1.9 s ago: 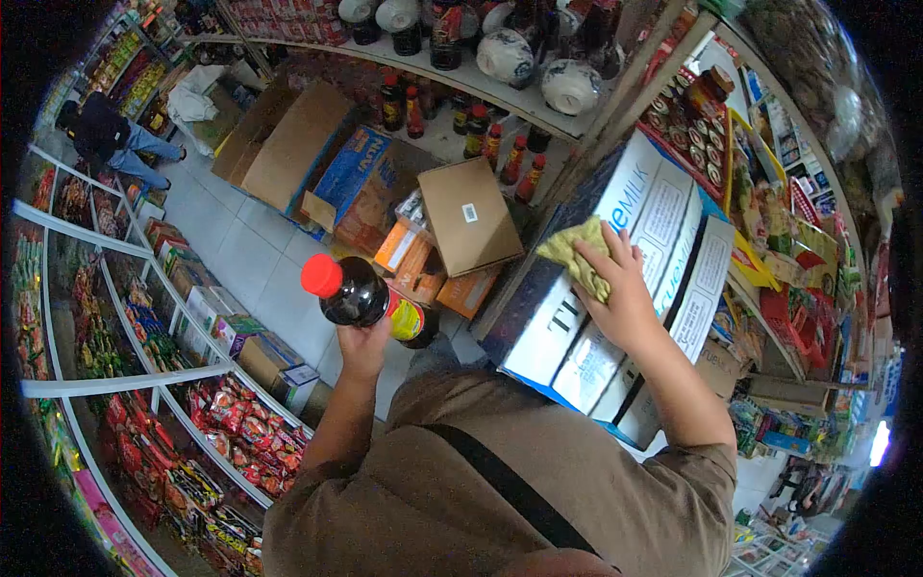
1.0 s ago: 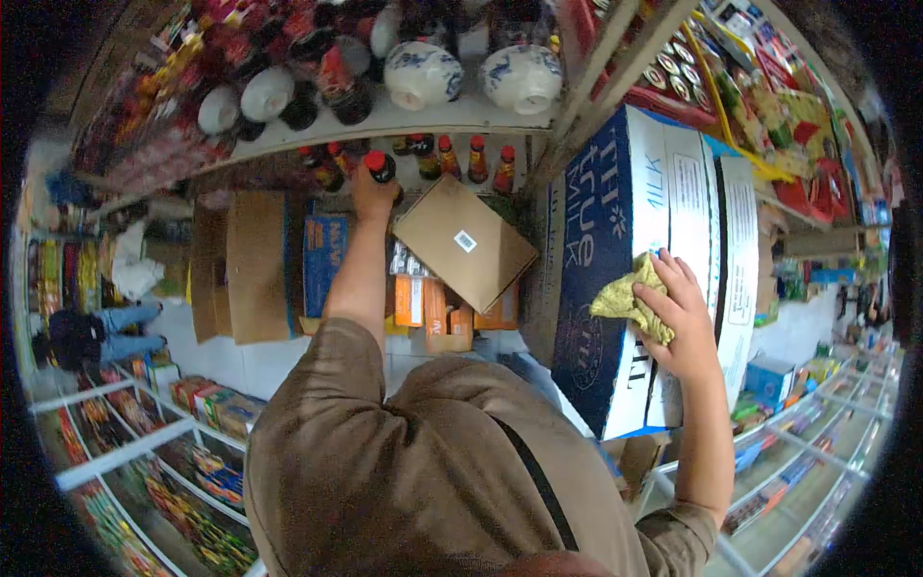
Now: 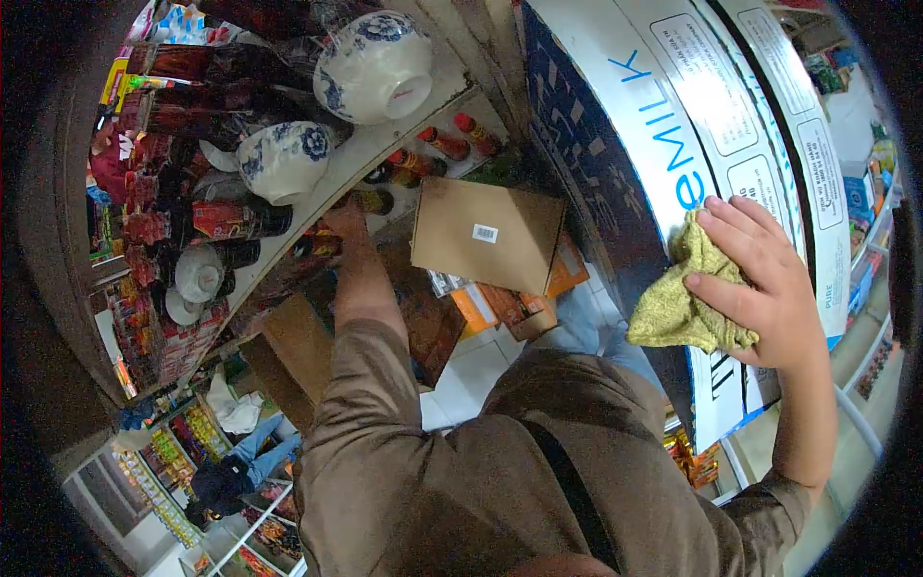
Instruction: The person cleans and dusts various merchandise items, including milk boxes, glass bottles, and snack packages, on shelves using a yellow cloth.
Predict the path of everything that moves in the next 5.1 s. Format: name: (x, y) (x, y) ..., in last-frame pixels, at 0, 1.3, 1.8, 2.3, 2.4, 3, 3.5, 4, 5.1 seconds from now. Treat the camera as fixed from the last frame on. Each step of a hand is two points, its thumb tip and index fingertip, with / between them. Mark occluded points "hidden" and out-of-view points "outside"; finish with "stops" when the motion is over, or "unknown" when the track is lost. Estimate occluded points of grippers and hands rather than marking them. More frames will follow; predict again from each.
yellow cloth: (689, 299) (699, 302) hidden (821, 478) (804, 436) (831, 283) (855, 283) (848, 231) (747, 472)
dark sauce bottle with red cap: (366, 202) (377, 262) (632, 560) (792, 420) (780, 426) (810, 399) (807, 384) (776, 324) (798, 296)
left hand: (351, 195)/(330, 195) (362, 272)/(341, 262) outside (716, 507)/(701, 541) (715, 501)/(704, 536) (732, 476)/(750, 494) (731, 461)/(745, 479) (701, 438)/(677, 420) (707, 428)/(712, 375)
right hand: (716, 321)/(696, 277) (718, 329)/(717, 295) (892, 289)/(889, 223) (788, 511)/(800, 494) (806, 440)/(810, 421) (847, 288)/(832, 264) (858, 301)/(859, 280) (857, 259)/(829, 223) (744, 474)/(748, 486)

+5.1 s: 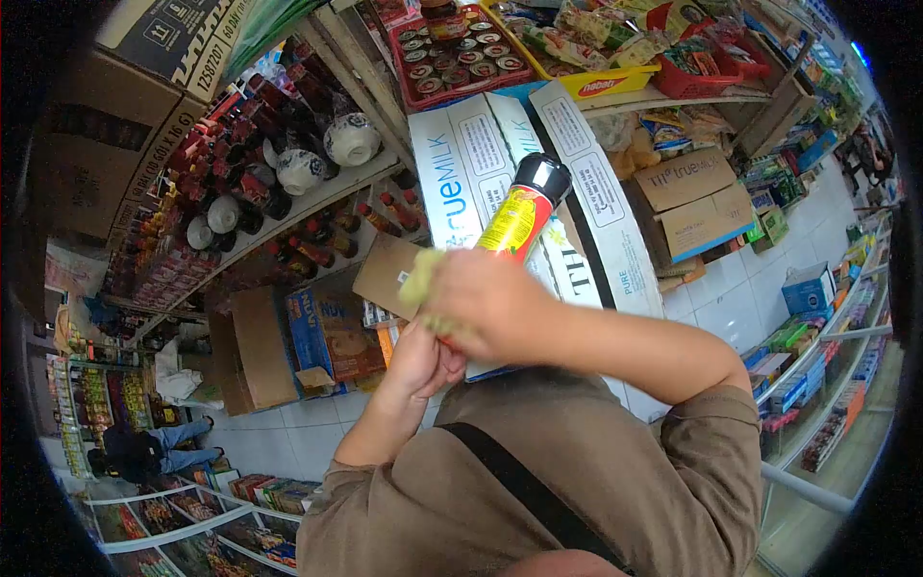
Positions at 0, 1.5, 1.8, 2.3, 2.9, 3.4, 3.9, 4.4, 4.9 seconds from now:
yellow cloth: (424, 286) (537, 279) (472, 310) (614, 240) (587, 208) (410, 290) (421, 288) (422, 284) (421, 279)
dark sauce bottle with red cap: (509, 231) (506, 341) (511, 340) (493, 319) (402, 303) (291, 287) (337, 238) (346, 222) (329, 245)
left hand: (431, 297)/(452, 283) (470, 369)/(464, 352) (470, 369)/(474, 349) (453, 356)/(443, 332) (379, 353)/(357, 331) (288, 315)/(279, 307) (328, 249)/(326, 239) (343, 215)/(341, 208) (350, 221)/(339, 210)
right hand: (452, 327)/(435, 309) (539, 279)/(543, 267) (501, 334)/(476, 309) (620, 259)/(627, 241) (589, 238)/(604, 216) (439, 328)/(398, 291) (448, 324)/(417, 282) (445, 315)/(421, 281) (442, 313)/(416, 275)

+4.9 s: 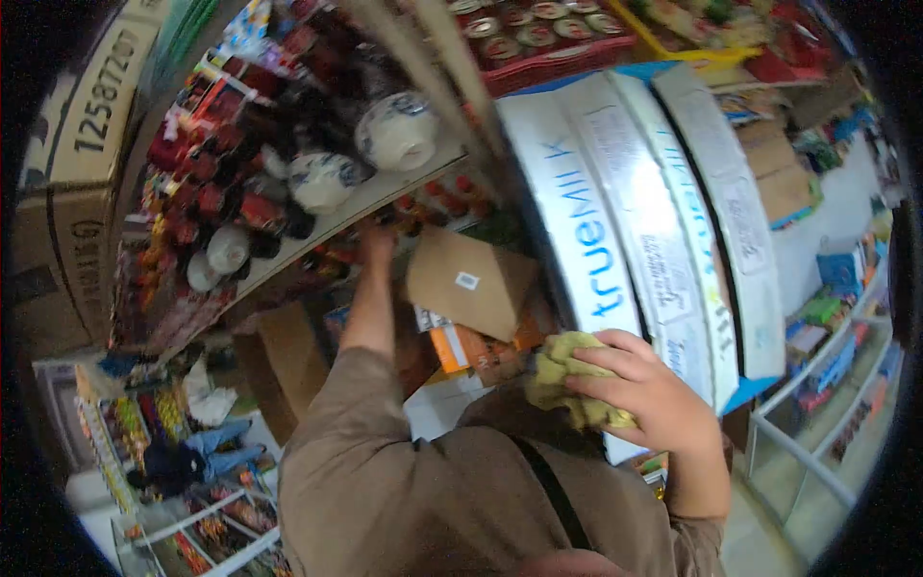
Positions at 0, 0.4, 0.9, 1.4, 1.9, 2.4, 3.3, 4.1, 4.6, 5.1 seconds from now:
yellow cloth: (573, 378) (772, 344) (771, 282) (778, 279) (787, 276) (797, 272) (538, 182) (510, 166) (534, 262) (622, 343)
TH true MILK white and blue box: (642, 238) (642, 238) (666, 260) (639, 250) (628, 242) (661, 256) stops
left hand: (390, 221)/(373, 208) (510, 309)/(495, 270) (625, 365)/(571, 284) (612, 353)/(575, 292) (597, 351)/(571, 295) (597, 348)/(569, 299) (564, 206)/(538, 173) (522, 185)/(543, 183) (541, 260)/(564, 248) (623, 389)/(636, 349)
right hand: (602, 417)/(573, 382) (781, 380)/(801, 343) (779, 293)/(758, 280) (720, 267)/(694, 265) (702, 195)/(678, 200) (805, 277)/(793, 256) (636, 422)/(669, 374) (639, 423)/(655, 388) (638, 423)/(653, 393) (651, 428)/(673, 399)

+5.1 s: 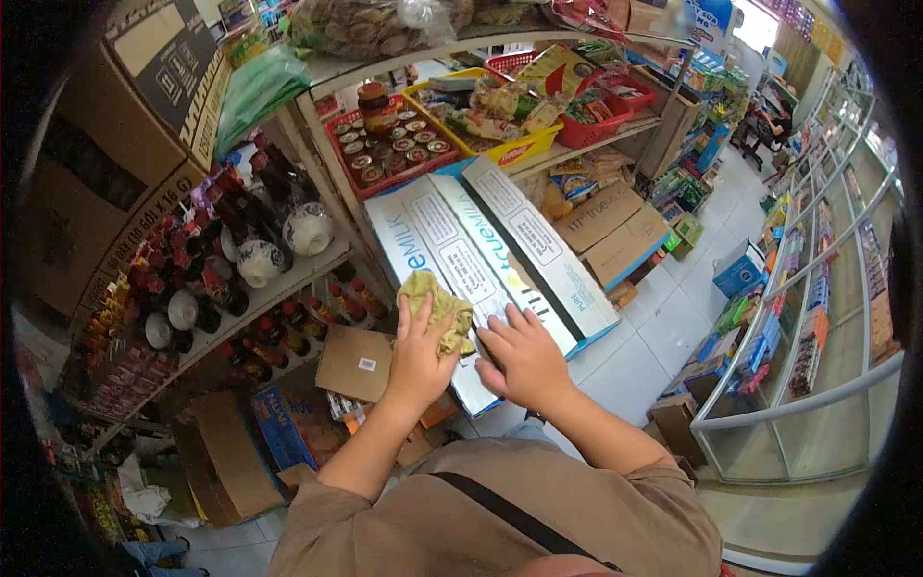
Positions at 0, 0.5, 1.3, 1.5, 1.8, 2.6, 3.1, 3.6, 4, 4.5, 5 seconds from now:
yellow cloth: (438, 307) (411, 216) (538, 290) (516, 259) (504, 253) (489, 223) (574, 330) (710, 312) (727, 323) (735, 308) (730, 277)
orange snack packet: hidden hidden hidden hidden hidden hidden hidden hidden (582, 116) (582, 116) (600, 107)
left hand: (454, 343)/(451, 311) (429, 231)/(418, 208) (547, 306)/(547, 266) (513, 259)/(515, 226) (503, 256)/(495, 230) (493, 225)/(479, 213) (558, 330)/(582, 315) (710, 321)/(730, 287) (735, 298)/(736, 277) (631, 127)/(614, 114) (591, 115)/(576, 103)
right hand: (485, 364)/(486, 332) (554, 340)/(540, 318) (601, 331)/(588, 295) (601, 329)/(588, 299) (603, 328)/(592, 302) (604, 327)/(590, 310) (603, 326)/(606, 288) (698, 324)/(703, 276) (735, 322)/(737, 306) (743, 306)/(745, 304) (740, 274)/(741, 275)

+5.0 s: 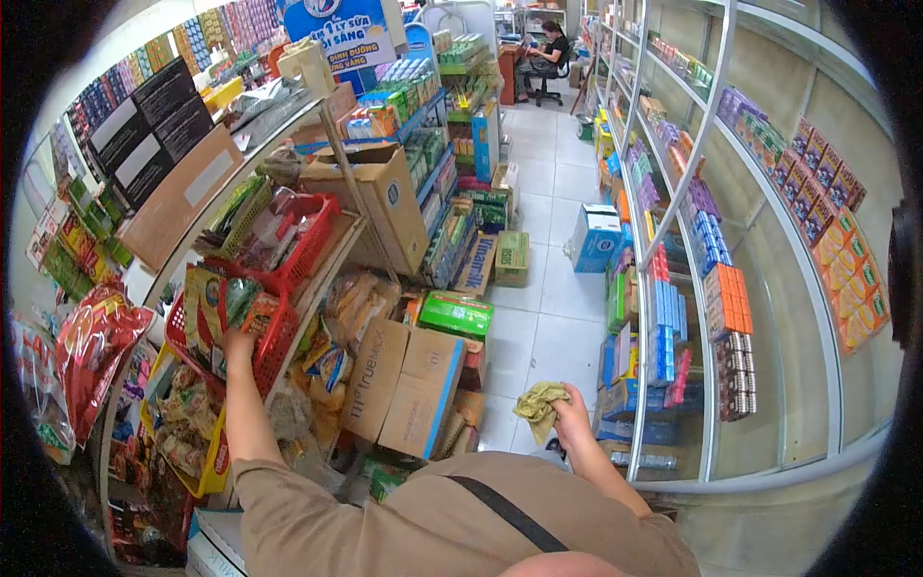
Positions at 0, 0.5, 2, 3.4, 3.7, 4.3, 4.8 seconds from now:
yellow cloth: (539, 408) (539, 333) (535, 265) (510, 268) (512, 289) (484, 295) (440, 352)
orange snack packet: (258, 314) (268, 302) (517, 257) (487, 312) (482, 293) (466, 279) (393, 348)
left hand: (253, 338)/(234, 335) (243, 301)/(247, 303) (516, 251)/(513, 239) (494, 304)/(505, 297) (491, 288)/(506, 288) (445, 287)/(471, 272) (379, 343)/(395, 333)
right hand: (551, 398)/(559, 381) (549, 323)/(549, 310) (536, 285)/(533, 252) (508, 283)/(511, 266) (507, 312)/(493, 291) (492, 326)/(474, 302) (453, 349)/(436, 347)

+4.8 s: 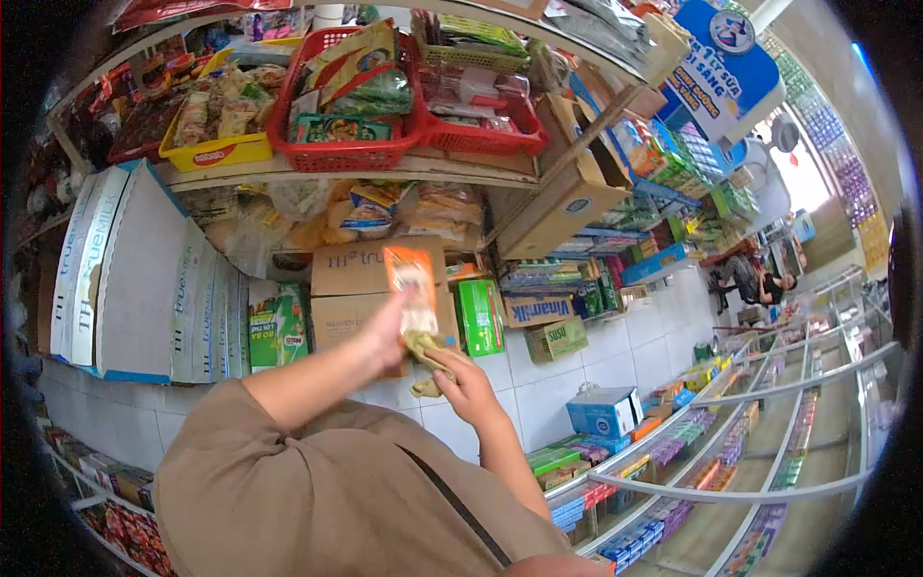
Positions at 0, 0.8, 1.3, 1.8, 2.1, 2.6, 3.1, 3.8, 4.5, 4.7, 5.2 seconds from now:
yellow cloth: (427, 361) (454, 387) (510, 443) (544, 473) (576, 464) (614, 435) (659, 370) (707, 349) (726, 377) (728, 381) (706, 390)
orange snack packet: (412, 288) (358, 128) (358, 128) (358, 128) hidden hidden hidden hidden hidden hidden hidden
orange and green drink carton pack: (635, 143) (635, 143) (635, 143) (635, 143) (635, 143) (630, 145) (666, 133) (672, 331) (701, 370) (700, 378) (698, 382)
left hand: (408, 283)/(428, 292) (417, 269)/(424, 251) (343, 368)/(340, 358) (509, 394)/(506, 383) (611, 269)/(612, 253) (655, 163)/(646, 133) (697, 152)/(693, 126) (701, 344)/(696, 335) (725, 387)/(726, 367) (721, 393)/(727, 369) (716, 398)/(727, 365)
right hand: (437, 376)/(431, 353) (466, 380)/(470, 370) (469, 470)/(480, 472) (548, 470)/(559, 464) (583, 460)/(583, 455) (620, 427)/(621, 425) (662, 366)/(666, 362) (703, 354)/(708, 345) (719, 387)/(721, 381) (728, 384)/(725, 381) (712, 379)/(703, 378)

